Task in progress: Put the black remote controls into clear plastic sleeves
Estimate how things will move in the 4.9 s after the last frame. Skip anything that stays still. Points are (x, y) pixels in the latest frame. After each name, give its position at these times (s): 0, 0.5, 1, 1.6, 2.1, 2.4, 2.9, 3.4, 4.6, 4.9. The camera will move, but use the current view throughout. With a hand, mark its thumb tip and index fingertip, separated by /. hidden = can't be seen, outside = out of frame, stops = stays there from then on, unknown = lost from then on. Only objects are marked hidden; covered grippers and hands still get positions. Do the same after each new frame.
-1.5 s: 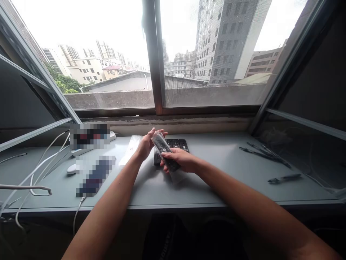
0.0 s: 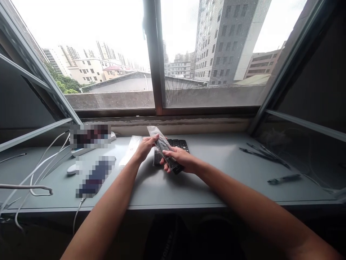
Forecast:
black remote control: (170, 155) (169, 156) (178, 143) (168, 159) (166, 165) (166, 166) (167, 160) (169, 156) (169, 153) (169, 153)
clear plastic sleeve: (163, 147) (158, 144) (141, 135) (151, 139) (151, 147) (150, 147) (142, 148) (132, 150) (135, 151) (136, 151)
left hand: (159, 134)/(165, 140) (159, 135)/(164, 140) (136, 132)/(139, 128) (151, 133)/(158, 133) (144, 134)/(150, 132) (143, 132)/(149, 132) (144, 139)/(142, 134) (132, 137)/(127, 135) (138, 142)/(132, 134) (144, 145)/(136, 139)
right hand: (162, 151)/(164, 154) (162, 151)/(164, 154) (170, 140)/(168, 144) (162, 160)/(154, 161) (161, 170)/(153, 170) (162, 171)/(154, 171) (163, 161)/(156, 162) (164, 155)/(157, 155) (164, 149)/(157, 150) (165, 149)/(157, 151)

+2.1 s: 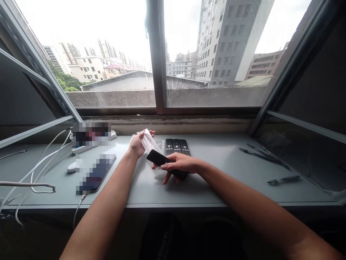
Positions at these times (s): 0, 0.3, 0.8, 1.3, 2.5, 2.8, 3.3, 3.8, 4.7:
black remote control: (167, 164) (167, 164) (167, 159) (170, 155) (170, 152) (170, 152) (174, 145) (175, 144) (169, 145)
clear plastic sleeve: (152, 146) (151, 146) (143, 147) (132, 149) (136, 150) (137, 150) (129, 151) stops
left hand: (145, 132)/(151, 131) (144, 131)/(149, 131) (145, 138)/(143, 133) (132, 135)/(127, 133) (139, 141)/(133, 132) (145, 143)/(136, 138) (158, 136)/(157, 129) (160, 137)/(161, 133) (161, 141)/(164, 140)
right hand: (162, 169)/(154, 169) (163, 170)/(154, 170) (163, 160)/(156, 161) (165, 154)/(157, 154) (165, 148)/(158, 149) (165, 148)/(158, 150) (173, 138)/(166, 145) (177, 138)/(169, 140) (172, 142)/(166, 141)

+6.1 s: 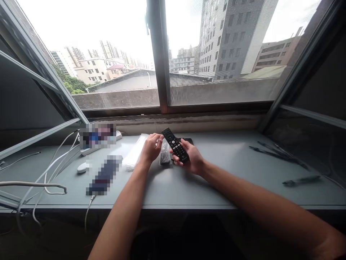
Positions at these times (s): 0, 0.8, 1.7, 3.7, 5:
black remote control: (175, 146) (173, 142) (194, 140) (196, 147) (196, 147)
black remote control: (165, 153) (165, 153) (165, 153) (155, 148) (183, 159)
clear plastic sleeve: (165, 154) (165, 154) (165, 154) (155, 149) (184, 162)
left hand: (162, 137)/(164, 140) (162, 137)/(164, 140) (165, 140)/(166, 139) (159, 140)/(152, 134) (174, 141)/(175, 143)
right hand: (180, 139)/(173, 143) (173, 144)/(174, 138) (190, 138)/(188, 134) (188, 154)/(184, 148) (182, 163)/(181, 167)

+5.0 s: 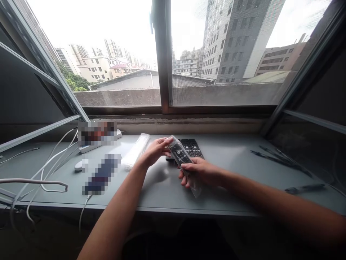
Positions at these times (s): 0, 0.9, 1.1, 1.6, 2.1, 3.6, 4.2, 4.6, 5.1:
black remote control: (183, 161) (184, 161) (184, 162) (184, 162) (184, 161) (192, 175) stops
clear plastic sleeve: (184, 164) (183, 160) (182, 158) (179, 153) (176, 147) (167, 146) (166, 152) (155, 152) (143, 146)
left hand: (175, 142)/(176, 144) (174, 140)/(176, 147) (174, 140)/(177, 145) (173, 139)/(176, 144) (173, 141)/(177, 142) (165, 134)/(166, 132) (160, 134)/(161, 136) (155, 141)/(146, 128) (147, 135)/(140, 127)
right hand: (182, 165)/(181, 169) (182, 165)/(183, 165) (181, 164)/(183, 166) (182, 165)/(182, 166) (182, 166)/(183, 167) (180, 178)/(170, 173) stops

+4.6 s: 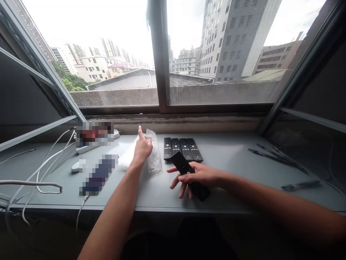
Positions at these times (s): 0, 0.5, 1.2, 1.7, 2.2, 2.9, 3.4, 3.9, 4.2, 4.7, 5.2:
black remote control: (195, 149) (195, 149) (195, 149) (195, 149) (195, 149) (195, 149) (195, 149) (195, 149) (195, 149) (191, 149) (188, 147)
black remote control: (190, 176) (190, 175) (193, 165) (192, 150) (190, 149) (192, 153) (190, 151) (210, 145) (204, 149) (199, 148) (195, 146)
clear plastic sleeve: (153, 152) (140, 147) (134, 152) stops
black remote control: (176, 147) (176, 147) (176, 147) (176, 147) (176, 147) (176, 147) (176, 147) (176, 147) (176, 147) (175, 152) (172, 152)
left hand: (153, 141)/(143, 128) (144, 135)/(138, 127) (193, 149)/(195, 143) (173, 136)/(174, 138) (176, 144)/(175, 139) (175, 142)/(176, 141) (175, 142)/(175, 141) (176, 145)/(174, 140) (176, 145)/(175, 141) (174, 146)/(178, 142) (175, 147)/(175, 142)
right hand: (179, 180)/(167, 172) (179, 179)/(168, 175) (183, 155)/(178, 161) (191, 145)/(183, 146) (191, 146)/(185, 147) (192, 145)/(182, 147) (191, 147)/(188, 143) (203, 139)/(204, 130) (197, 144)/(198, 140) (186, 164)/(183, 148) (180, 164)/(177, 146)

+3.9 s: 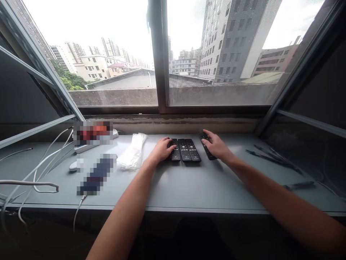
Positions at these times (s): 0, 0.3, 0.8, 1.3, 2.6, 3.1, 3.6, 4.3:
black remote control: (194, 150) (194, 150) (190, 149) (186, 147) (183, 150) stops
black remote control: (208, 146) (202, 150) (197, 148) (193, 146) (190, 146) stops
black remote control: (167, 152) (167, 152) (165, 152) (162, 151) stops
black remote control: (175, 151) (175, 151) (175, 152) (171, 152) (168, 152) stops
black remote control: (185, 150) (185, 150) (182, 151) (178, 151) (175, 152) stops
right hand: (202, 139)/(203, 131) (195, 144)/(197, 140) (184, 165)/(181, 148) (178, 164)/(176, 147) unknown

